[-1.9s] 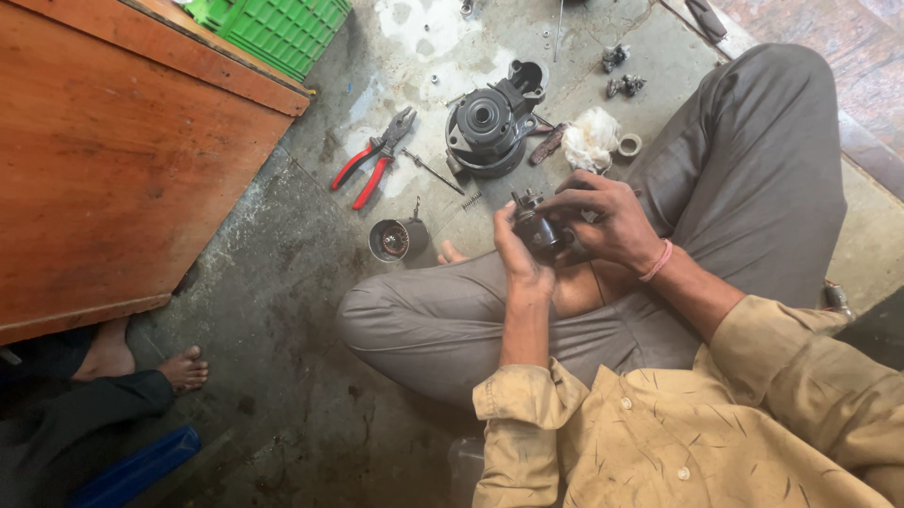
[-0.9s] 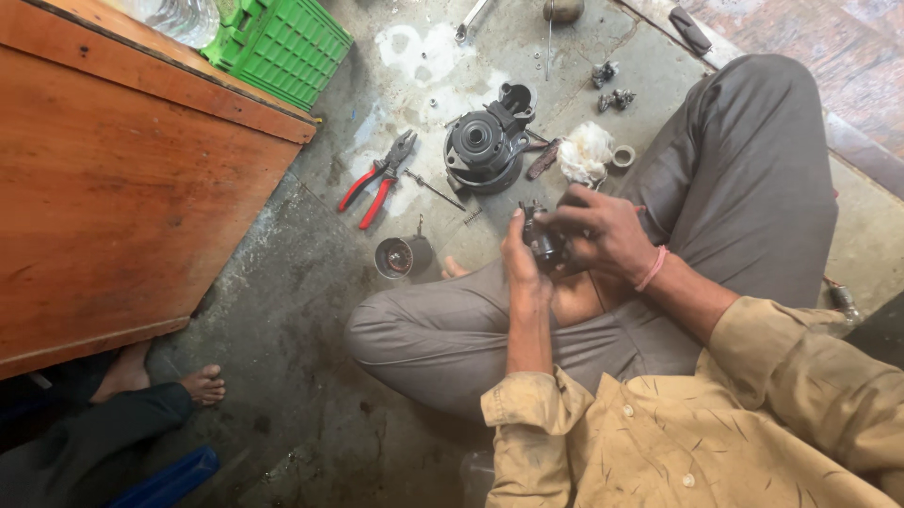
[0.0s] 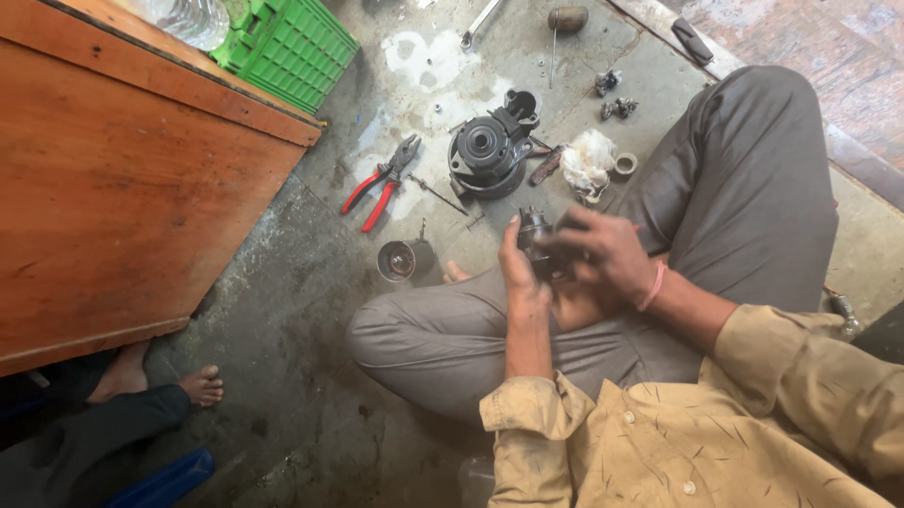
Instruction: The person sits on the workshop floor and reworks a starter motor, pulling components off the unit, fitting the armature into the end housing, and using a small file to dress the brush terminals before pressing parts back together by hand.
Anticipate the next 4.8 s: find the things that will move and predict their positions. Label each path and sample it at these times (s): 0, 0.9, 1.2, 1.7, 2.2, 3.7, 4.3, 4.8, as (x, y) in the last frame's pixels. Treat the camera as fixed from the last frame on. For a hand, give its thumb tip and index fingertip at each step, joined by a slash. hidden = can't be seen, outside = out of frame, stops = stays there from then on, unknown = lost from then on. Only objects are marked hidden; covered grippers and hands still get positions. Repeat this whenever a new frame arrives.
left hand: (513, 216)/(534, 216) (514, 215)/(535, 219) (513, 216)/(534, 218) (519, 219)/(542, 221) (518, 222)/(542, 224) (503, 221)/(527, 209) (515, 212)/(539, 207) (525, 225)/(530, 191)
right hand: (567, 258)/(542, 240) (567, 267)/(539, 242) (575, 271)/(542, 248) (567, 244)/(544, 226) (574, 258)/(546, 234) (562, 241)/(545, 232) (563, 231)/(548, 219) (567, 229)/(548, 218)

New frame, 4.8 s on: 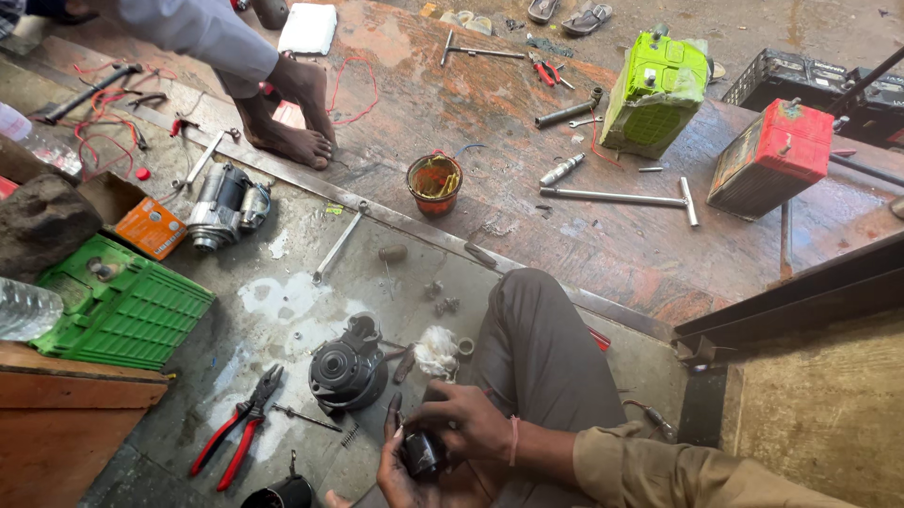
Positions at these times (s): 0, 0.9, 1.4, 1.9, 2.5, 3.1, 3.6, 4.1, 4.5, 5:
black cylindrical starter solenoid: (421, 450) (416, 444) (420, 448) (417, 440) (438, 445) (433, 448) (432, 445) (436, 439) (428, 445) (419, 449)
left hand: (398, 430)/(396, 394) (391, 427)/(394, 398) (393, 425)/(398, 399) (395, 426)/(401, 402) (407, 426)/(411, 402) (405, 428)/(405, 398) (405, 425)/(402, 399) (410, 422)/(413, 405) (391, 430)/(420, 408) (377, 434)/(416, 408)
right hand: (430, 426)/(410, 420) (427, 448)/(410, 438) (435, 449)/(411, 433) (440, 462)/(411, 445) (441, 428)/(424, 411) (436, 450)/(417, 438) (436, 435)/(429, 422) (434, 454)/(426, 445) (434, 441)/(426, 432) (438, 462)/(427, 450)

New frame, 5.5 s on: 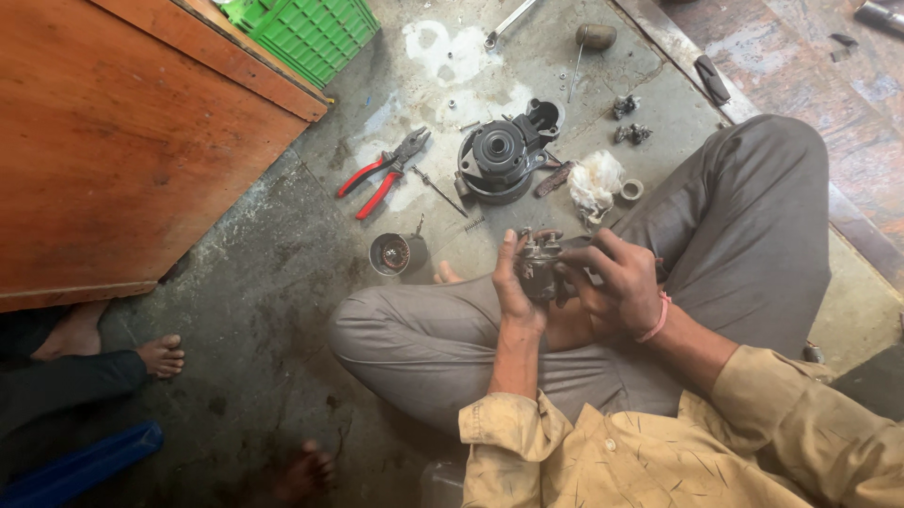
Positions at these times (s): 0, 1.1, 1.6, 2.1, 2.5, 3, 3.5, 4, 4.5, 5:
black cylindrical starter solenoid: (540, 267) (554, 272) (557, 273) (555, 273) (554, 270) (553, 273) (552, 276) (554, 270) (548, 269) (544, 269)
left hand: (503, 235)/(550, 234) (533, 234)/(563, 230) (534, 233)/(563, 231) (534, 233)/(559, 231) (529, 232)/(556, 231) (533, 234)/(562, 233) (531, 235)/(558, 235) (546, 238)/(556, 227) (542, 243)/(551, 228) (529, 233)/(551, 238)
right hand: (569, 271)/(568, 259) (579, 263)/(560, 241) (578, 266)/(556, 244) (573, 265)/(554, 246) (572, 245)/(565, 226) (567, 262)/(554, 243) (566, 260)/(555, 241) (579, 225)/(579, 213) (684, 131)/(666, 118) (662, 162)/(649, 159)

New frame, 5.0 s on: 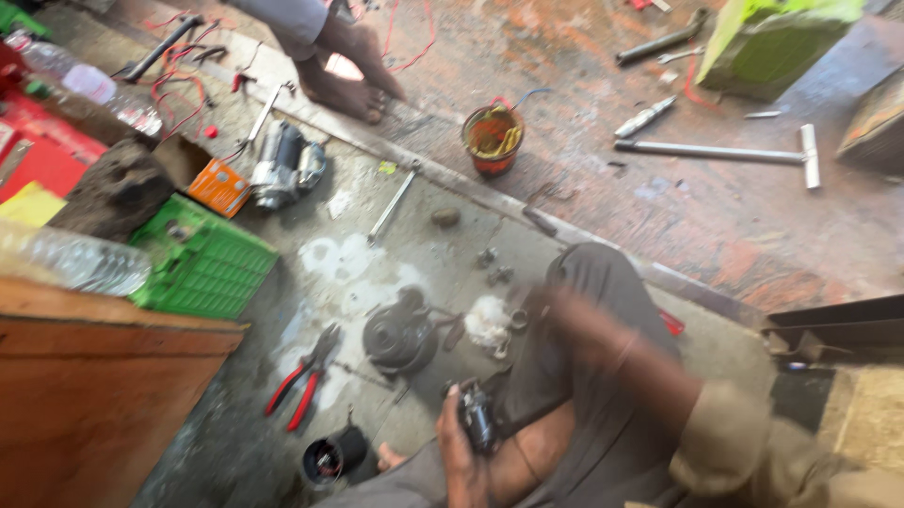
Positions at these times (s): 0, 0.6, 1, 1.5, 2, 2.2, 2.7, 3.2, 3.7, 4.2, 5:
black cylindrical starter solenoid: (477, 418) (472, 408) (475, 410) (479, 410) (479, 420) (461, 395) (468, 388) (458, 388) (460, 388) (458, 388) (447, 390)
small red flat file: hidden (483, 391) (485, 390) (489, 390) (482, 375) (479, 368) (472, 353) (500, 360) (478, 366) (509, 360) hidden
left hand: (450, 389)/(474, 384) (440, 371)/(478, 368) (452, 370)/(473, 364) (461, 373)/(479, 374) (467, 381)/(478, 376) (489, 398)/(466, 368) (489, 400)/(480, 363) (479, 392)/(468, 359) (479, 390)/(465, 363) (484, 390)/(449, 360) (466, 408)/(447, 364)
right hand: (520, 301)/(511, 300) (475, 408)/(479, 387) (483, 425)/(482, 394) (491, 425)/(486, 397) (485, 369)/(481, 359) (489, 325)/(470, 318) (480, 357)/(474, 349) (487, 350)/(480, 339) (482, 372)/(474, 358) (493, 350)/(484, 340) (488, 377)/(468, 369)

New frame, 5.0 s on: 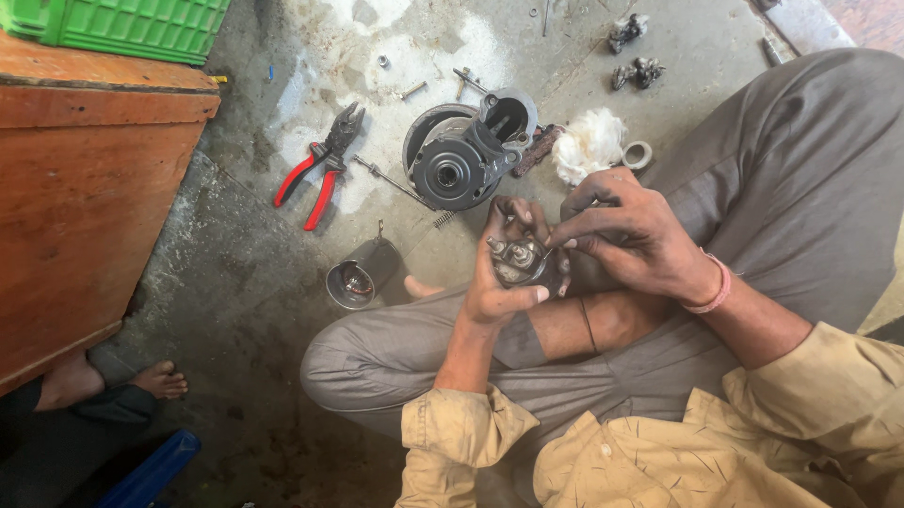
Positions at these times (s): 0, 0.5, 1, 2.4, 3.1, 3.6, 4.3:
black cylindrical starter solenoid: (520, 260) (516, 262) (542, 284) (545, 279) (505, 304) (416, 328) (578, 207)
small red flat file: hidden hidden (550, 258) (558, 246) (483, 245) stops
large white cotton wad: (589, 145) (589, 145) (589, 145) (589, 145) (589, 145) (589, 145) (580, 163)
left hand: (544, 292)/(526, 220) (537, 296)/(518, 221) (557, 310)/(538, 229) (559, 292)/(527, 222) (541, 331)/(513, 265) (445, 350)/(403, 280) (606, 239)/(560, 124)
right hand: (579, 250)/(557, 238) (589, 215)/(572, 199) (576, 262)/(557, 246) (595, 243)/(563, 230) (577, 197)/(569, 178) (548, 200)/(531, 188) (577, 130)/(588, 115)

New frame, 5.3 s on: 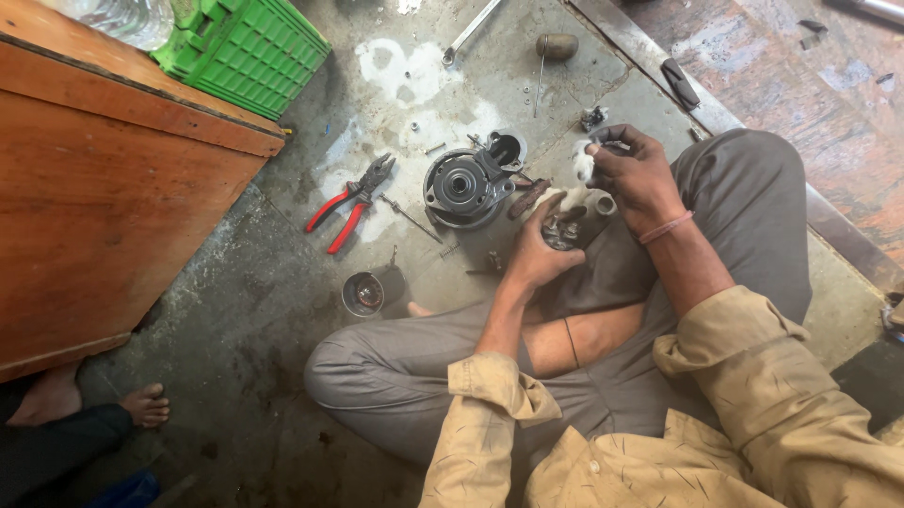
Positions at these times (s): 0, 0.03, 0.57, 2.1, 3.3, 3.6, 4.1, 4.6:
black cylindrical starter solenoid: (564, 230) (564, 229) (553, 242) (507, 267) (524, 306) stops
small white cotton tuft: (585, 162) (585, 162) (594, 189) (561, 220) (548, 256) (541, 266) (530, 281) (560, 272)
left hand: (586, 253)/(564, 186) (585, 253)/(563, 185) (585, 265)/(531, 196) (479, 246)/(497, 235) (460, 299)/(499, 253) (460, 296)/(498, 253) (450, 277)/(495, 248) (447, 270)/(505, 242)
right hand: (587, 136)/(585, 129) (586, 137)/(585, 127) (598, 181)/(594, 174) (590, 227)/(582, 214) (554, 251)/(549, 243) (547, 291)/(536, 273) (572, 324)/(535, 289) (587, 274)/(568, 265)

